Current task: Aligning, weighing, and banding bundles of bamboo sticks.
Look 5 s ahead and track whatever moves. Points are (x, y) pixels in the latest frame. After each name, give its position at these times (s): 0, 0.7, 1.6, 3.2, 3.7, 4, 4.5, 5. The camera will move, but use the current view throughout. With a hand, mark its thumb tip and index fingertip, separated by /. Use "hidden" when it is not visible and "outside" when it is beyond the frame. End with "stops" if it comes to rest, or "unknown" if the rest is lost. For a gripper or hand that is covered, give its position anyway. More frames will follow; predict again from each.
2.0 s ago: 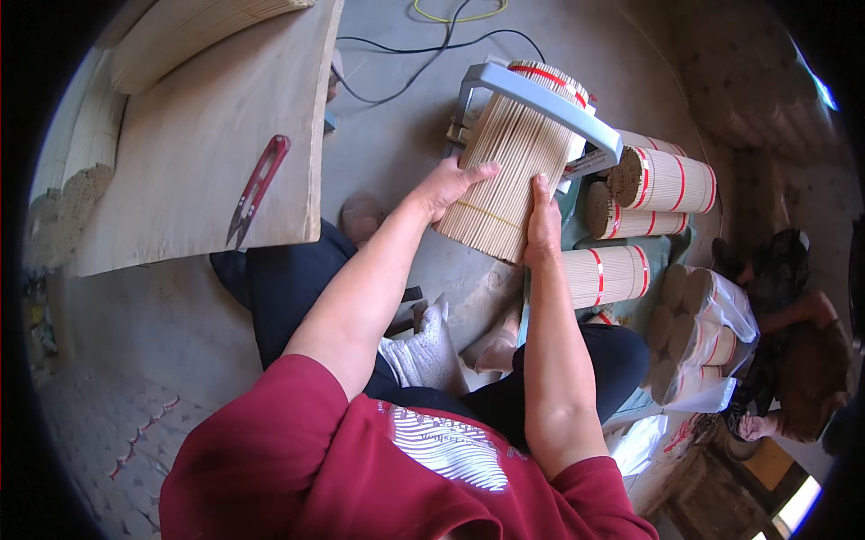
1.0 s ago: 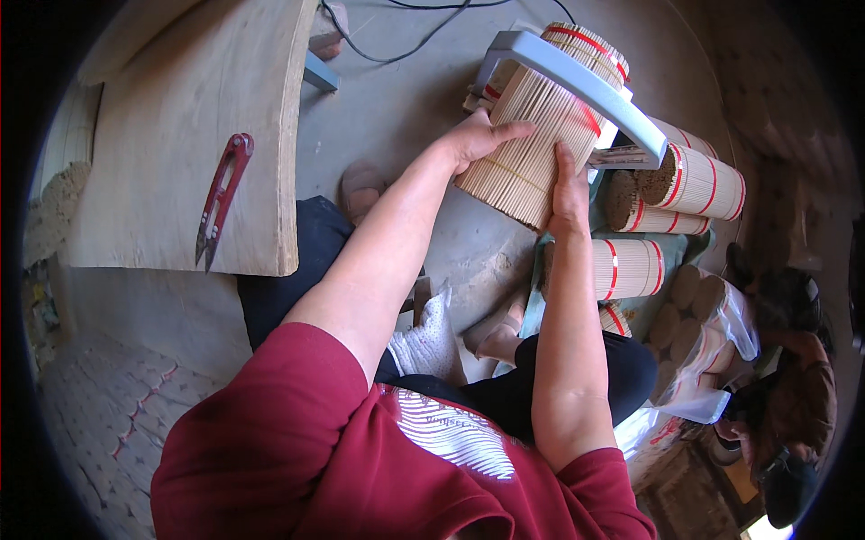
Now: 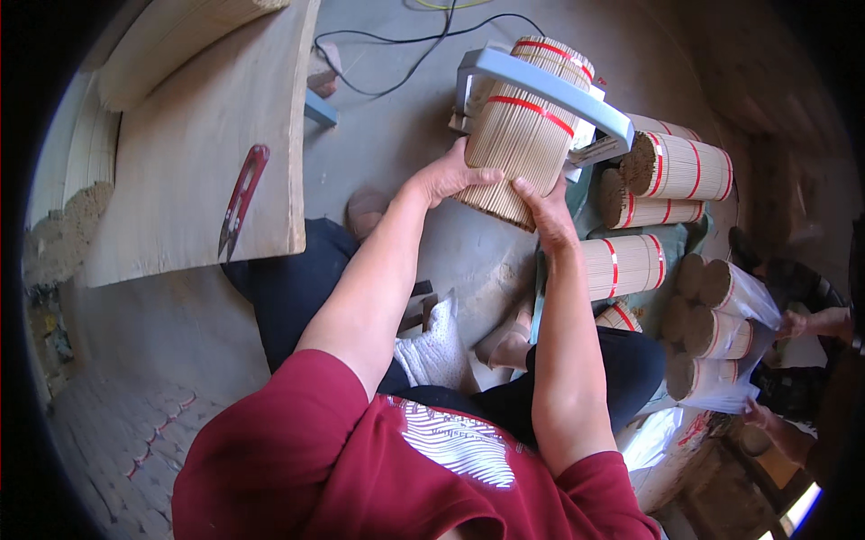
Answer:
bamboo stick bundle: (527, 132) (529, 124) (521, 174) outside (526, 373) (509, 315) (514, 272) (533, 214)
left hand: (506, 175)/(488, 143) (515, 138)/(503, 121) (501, 171)/(503, 170) outside (352, 332)/(496, 340) (425, 272)/(502, 241) (493, 234)/(508, 205) (518, 163)/(526, 172)
right hand: (517, 178)/(549, 162) (539, 151)/(546, 150) (544, 183)/(532, 187) outside (606, 401)/(584, 356) (594, 328)/(549, 290) (549, 296)/(557, 248) (563, 226)/(557, 204)

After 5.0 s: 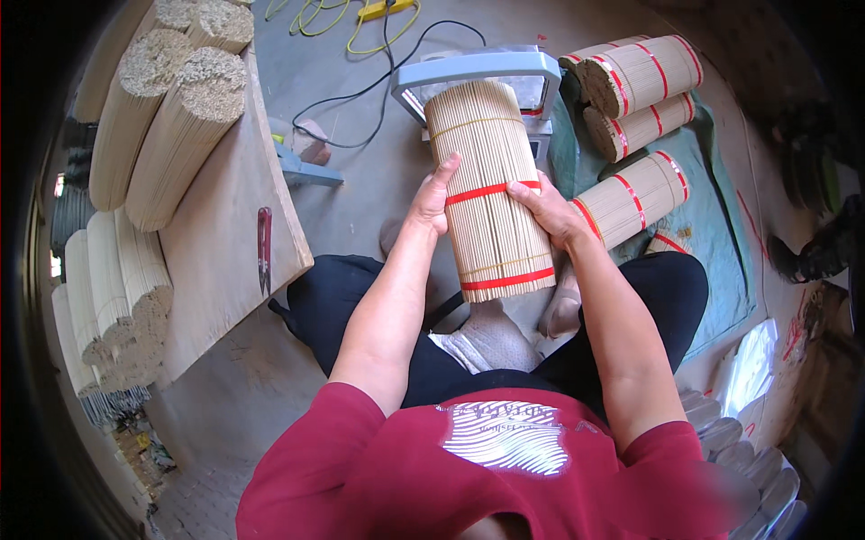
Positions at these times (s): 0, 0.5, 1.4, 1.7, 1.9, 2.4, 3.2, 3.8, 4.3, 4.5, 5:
bamboo stick bundle: (491, 189) (485, 168) (474, 181) (475, 186) (476, 187) (475, 190) (471, 200) (472, 284) (480, 305) (476, 288) (483, 275)
left hand: (454, 156)/(477, 159) (455, 133)/(473, 139) (450, 146)/(465, 150) (450, 151)/(467, 155) (450, 154)/(468, 159) (450, 156)/(468, 161) (446, 161)/(465, 166) (448, 236)/(471, 244) (453, 260)/(472, 269) (453, 247)/(471, 259) (455, 235)/(473, 247)
right hand: (505, 184)/(514, 172) (496, 164)/(514, 155) (488, 176)/(502, 171) (490, 180)/(500, 177) (489, 183)/(500, 179) (488, 187)/(501, 182) (489, 189)/(499, 188) (496, 243)/(474, 260) (499, 265)/(476, 285) (496, 254)/(473, 273) (503, 239)/(481, 258)

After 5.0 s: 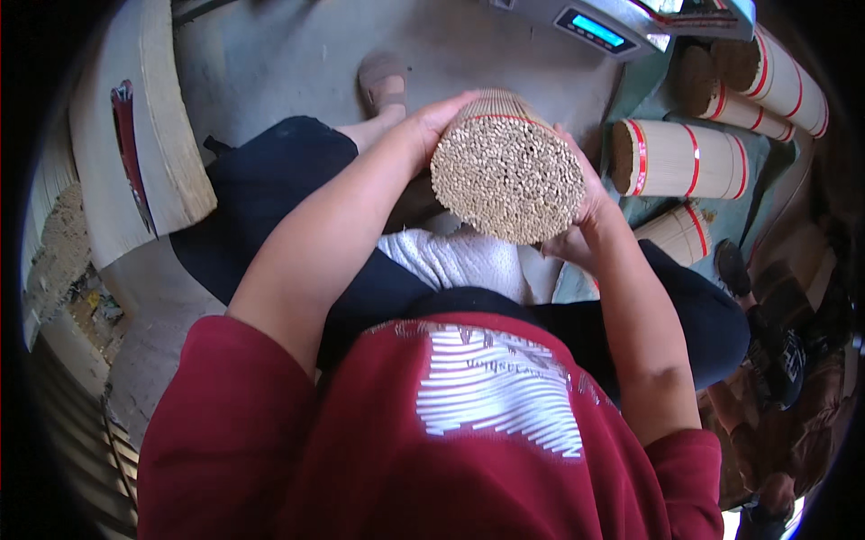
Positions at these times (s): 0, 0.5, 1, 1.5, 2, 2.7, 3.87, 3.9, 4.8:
bamboo stick bundle: (506, 165) (492, 169) (489, 172) (493, 171) (496, 176) (498, 176) (483, 168) (483, 168) (495, 151)
left hand: (482, 94)/(502, 118) (457, 94)/(461, 94) (465, 84)/(465, 86) (473, 83)/(470, 83) (470, 84)/(468, 85) (476, 80)/(473, 81) (470, 94)/(469, 97) (471, 93)/(469, 97) (476, 77)/(485, 97)
right hand: (553, 127)/(510, 140) (542, 114)/(538, 113) (542, 102)/(538, 101) (545, 98)/(542, 99) (536, 90)/(534, 93) (532, 76)/(529, 80) (544, 125)/(546, 124) (543, 124)/(546, 124) (561, 100)/(519, 112)

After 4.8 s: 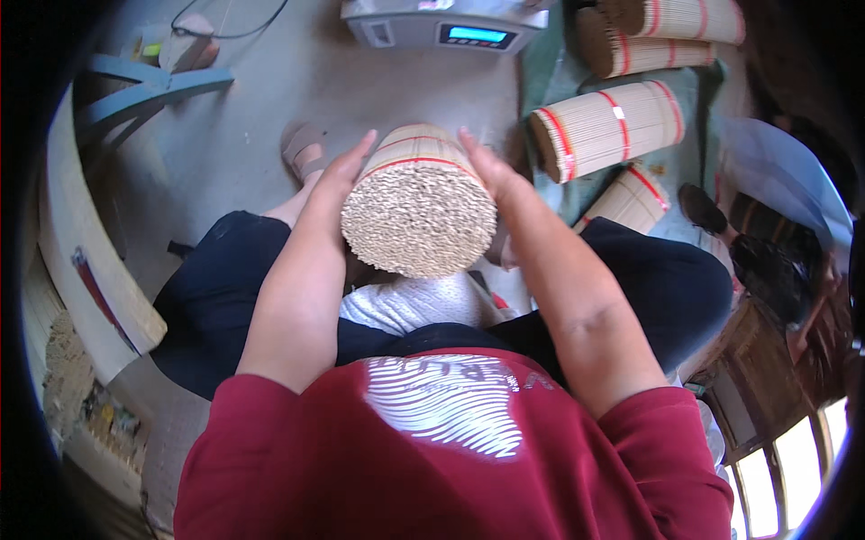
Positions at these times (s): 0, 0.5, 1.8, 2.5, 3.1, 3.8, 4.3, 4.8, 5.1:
bamboo stick bundle: (418, 200) (421, 198) (669, 97) (648, 77) stops
left hand: (373, 136)/(391, 150) (397, 190)/(443, 201) (711, 95)/(698, 78) unknown
right hand: (461, 129)/(426, 156) (505, 195)/(455, 201) (742, 130)/(717, 104) (720, 193)/(706, 183) (760, 265)/(744, 241) unknown

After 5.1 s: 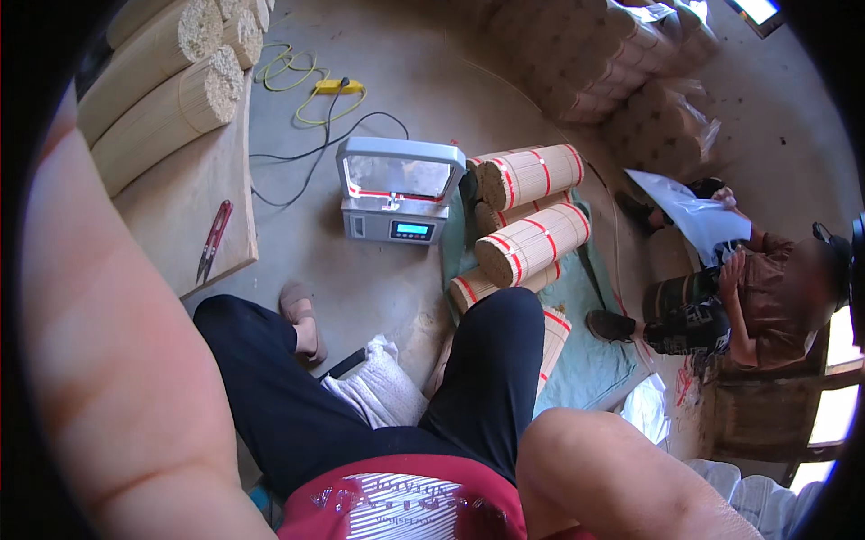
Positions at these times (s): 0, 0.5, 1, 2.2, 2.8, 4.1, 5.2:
bamboo stick bundle: (146, 62) (146, 62) (146, 62) (156, 85) (128, 132) (199, 238) (401, 316)
right hand: (611, 524)/(621, 523) outside unknown

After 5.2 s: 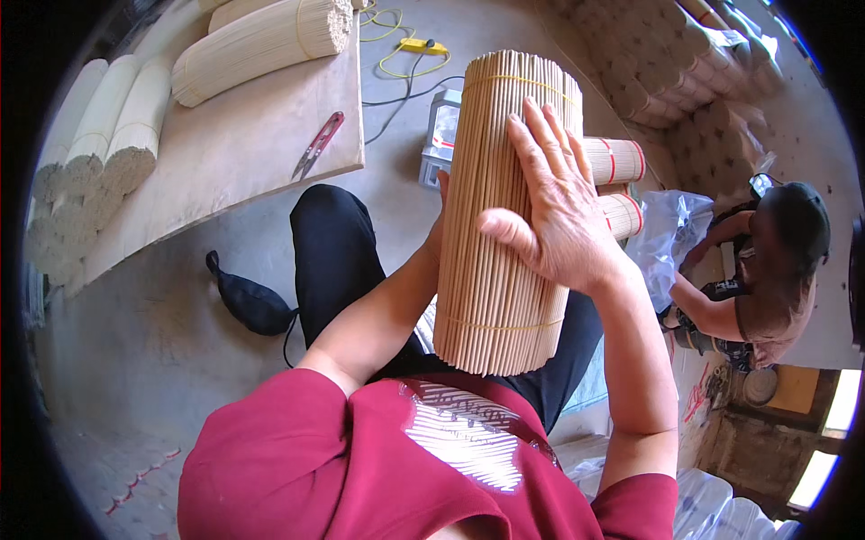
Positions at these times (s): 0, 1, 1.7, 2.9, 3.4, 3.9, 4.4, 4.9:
bamboo stick bundle: (506, 213) (469, 217) (488, 206) (499, 194) (496, 184) (484, 166) (481, 163) (477, 168)
left hand: (503, 160)/(545, 146) (413, 176)/(478, 164) (435, 141)/(482, 166) (496, 155)/(501, 170) (488, 152)/(490, 164) (478, 136)/(477, 147) stops
right hand: (471, 228)/(524, 113) (442, 307)/(458, 193) (543, 200)/(505, 197) (533, 185)/(518, 189) (520, 174)/(505, 178) (505, 155)/(496, 161) (500, 157)/(492, 162) (499, 165)/(484, 177)

